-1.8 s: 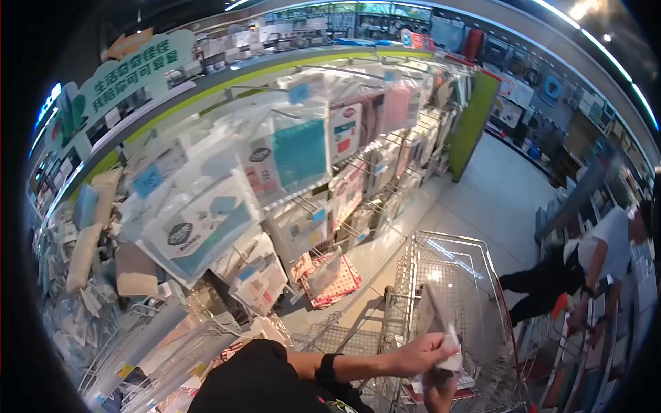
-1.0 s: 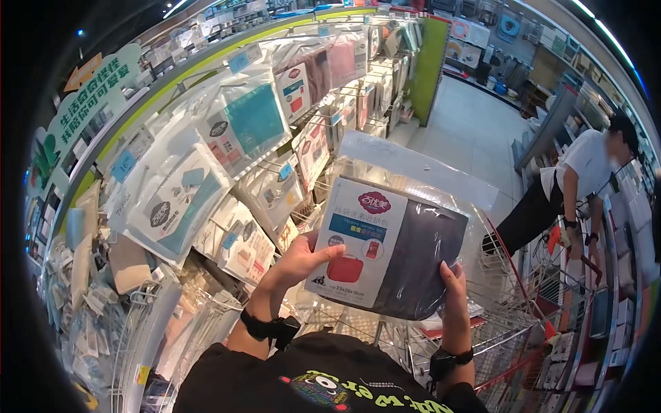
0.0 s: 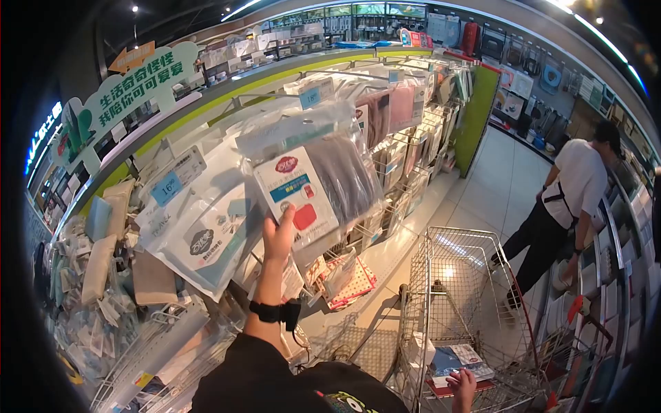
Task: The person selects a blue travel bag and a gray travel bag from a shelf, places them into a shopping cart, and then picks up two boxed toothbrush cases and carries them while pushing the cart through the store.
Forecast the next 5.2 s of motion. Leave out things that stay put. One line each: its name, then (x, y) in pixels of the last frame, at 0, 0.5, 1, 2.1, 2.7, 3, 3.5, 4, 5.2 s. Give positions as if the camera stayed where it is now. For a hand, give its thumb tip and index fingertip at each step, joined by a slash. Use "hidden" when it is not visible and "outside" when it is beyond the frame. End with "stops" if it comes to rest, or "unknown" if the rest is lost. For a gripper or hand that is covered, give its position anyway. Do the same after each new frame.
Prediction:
gray travel bag in clear packaging: (312, 186) hidden hidden (304, 170) stops
blue travel bag in clear packaging: (454, 359) (454, 359) (454, 359) (455, 365) (463, 353) (431, 326) (433, 333) (408, 288) (374, 273)
wire shopping cart with red handle: (470, 315) (470, 315) (470, 315) (483, 357) (483, 251) stops
left hand: (289, 206)/(291, 202) (400, 291)/(394, 266) (455, 308)/(458, 296) (445, 369)/(440, 367) (491, 360)/(484, 364) (436, 295)/(438, 289) (418, 322)/(423, 310) (381, 285)/(385, 276) (355, 283)/(354, 272)
right hand: (463, 373)/(466, 366) (451, 370)/(448, 365) outside outside (448, 399)/(485, 386) (443, 378)/(459, 366) (491, 356)/(495, 344) (454, 367)/(454, 360) (421, 379)/(417, 373)

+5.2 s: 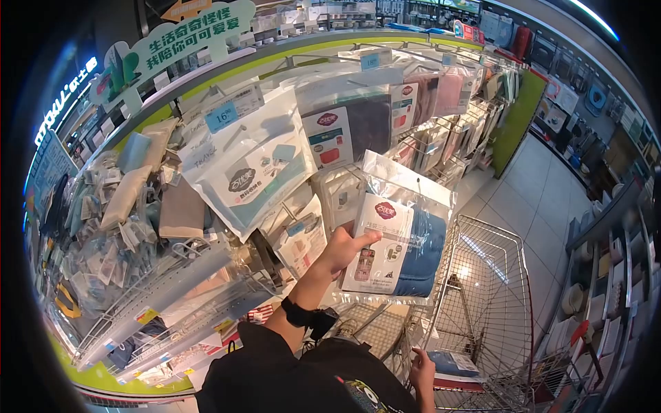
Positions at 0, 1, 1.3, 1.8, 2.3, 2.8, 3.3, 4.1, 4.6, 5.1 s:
gray travel bag in clear packaging: (346, 126) (346, 126) (351, 124) (364, 126) (449, 221) (397, 209) (400, 209) (367, 333) (368, 344) (389, 327)
blue travel bag in clear packaging: (398, 237) (461, 286) (453, 282) (449, 268) (448, 282) (445, 280) (449, 280) (452, 295) (463, 293) (471, 287)
left hand: (379, 236)/(379, 228) (439, 279)/(446, 272) (348, 88)/(341, 73) (364, 91)/(358, 88) (444, 214)/(444, 208) (378, 165)/(389, 167) (396, 183)/(398, 187) (368, 330)/(371, 322) (372, 339)/(381, 332) (390, 329)/(383, 333)
right hand: (417, 359)/(415, 351) (473, 324)/(481, 313) (467, 309)/(475, 295) (462, 293)/(469, 280) (461, 293)/(467, 284) (458, 295)/(463, 285) (468, 297)/(474, 286) (471, 310)/(475, 300) (481, 308)/(485, 296) (487, 295)/(488, 290)

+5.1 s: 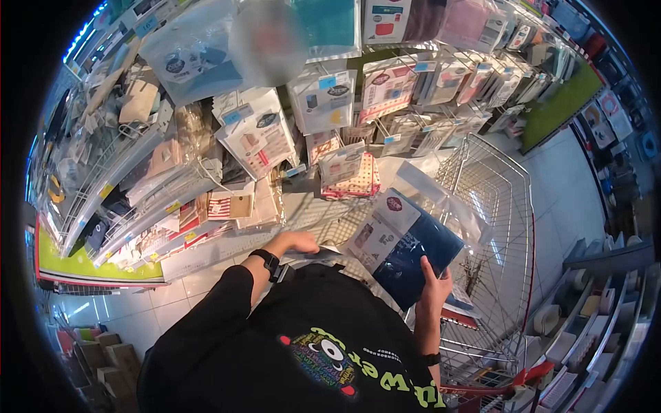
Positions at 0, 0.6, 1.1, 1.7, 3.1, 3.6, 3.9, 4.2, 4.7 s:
gray travel bag in clear packaging: (328, 253) (322, 208) (353, 178) (355, 202) (438, 139) (456, 117) (465, 103) (487, 96) (513, 109)
blue travel bag in clear packaging: (408, 240) (404, 239) (389, 241) (390, 258) (467, 181) (499, 160) (500, 139) (518, 124) (537, 126)
wire shopping cart with red handle: (485, 258) (485, 258) (485, 258) (485, 258) (518, 237) (540, 250) (563, 226) (577, 205) (590, 200)
left hand: (312, 253)/(307, 254) (325, 216)/(318, 221) (357, 201)/(359, 208) (367, 248)/(371, 249) (445, 170)/(443, 175) (461, 143)/(461, 148) (474, 130)/(471, 132) (499, 119)/(496, 123) (524, 129)/(521, 130)
right hand: (423, 260)/(431, 255) (430, 261)/(433, 256) (423, 260)/(419, 256) (444, 271)/(449, 269) (497, 309)/(500, 312) (538, 253)/(535, 261) (543, 207)/(544, 212) (548, 179)/(555, 193) (569, 161)/(573, 172)

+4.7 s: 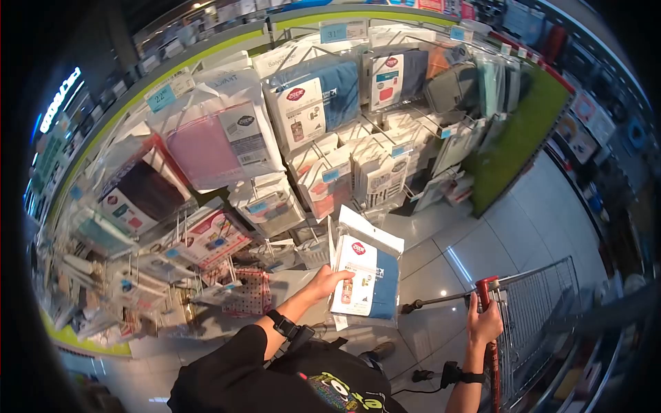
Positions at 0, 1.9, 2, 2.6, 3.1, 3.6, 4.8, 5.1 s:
gray travel bag in clear packaging: (334, 243) hidden (260, 134) (294, 117) (342, 201) (465, 121) (447, 78) (461, 78)
blue travel bag in clear packaging: (367, 274) hidden (331, 130) (332, 108) (323, 92) stops
wire shopping cart with red handle: (532, 330) hidden (561, 231) (571, 242) stops

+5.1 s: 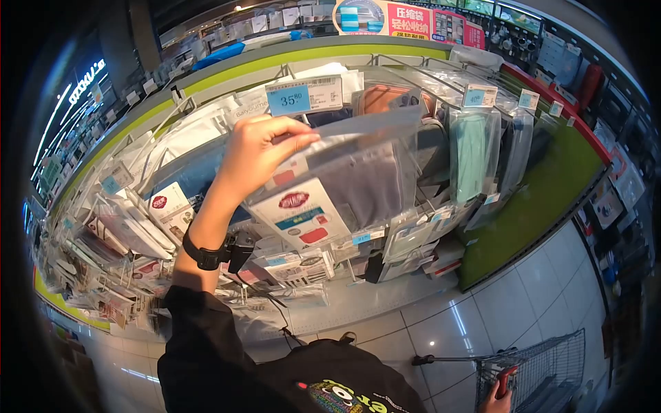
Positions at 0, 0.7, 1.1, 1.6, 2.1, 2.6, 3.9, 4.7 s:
gray travel bag in clear packaging: (333, 186) (339, 182) (320, 183) (307, 159) stops
blue travel bag in clear packaging: hidden hidden hidden hidden (517, 405) (486, 409) (476, 408) (555, 406)
wire shopping cart with red handle: (537, 374) (534, 378) (533, 376) (527, 389) (521, 402) stops
left hand: (309, 143)/(309, 136) (303, 119)/(308, 107) (285, 120)/(286, 111) unknown

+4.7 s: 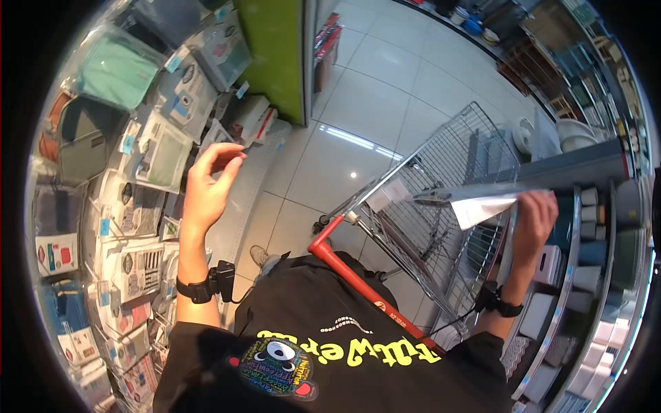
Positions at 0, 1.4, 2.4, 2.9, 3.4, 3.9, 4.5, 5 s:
blue travel bag in clear packaging: (480, 198) (139, 206) (96, 381) (92, 373) (88, 372) (78, 355) (71, 337) (71, 337)
wire shopping cart with red handle: (444, 206) (430, 171) hidden hidden (372, 189) (411, 196) (395, 209) (415, 221)
left hand: (238, 160)/(239, 150) (149, 273)/(146, 251) (128, 398)/(118, 385) (125, 393)/(114, 379) (117, 389)/(107, 374) (99, 370)/(93, 358) (104, 358)/(103, 349) (145, 296)/(147, 287)
right hand: (526, 205)/(524, 197) (318, 206)/(321, 200) (339, 191)/(334, 189) (333, 201)/(326, 200) (315, 222)/(310, 221) (290, 257)/(294, 253) (271, 296)/(276, 271) (275, 308)/(282, 291)

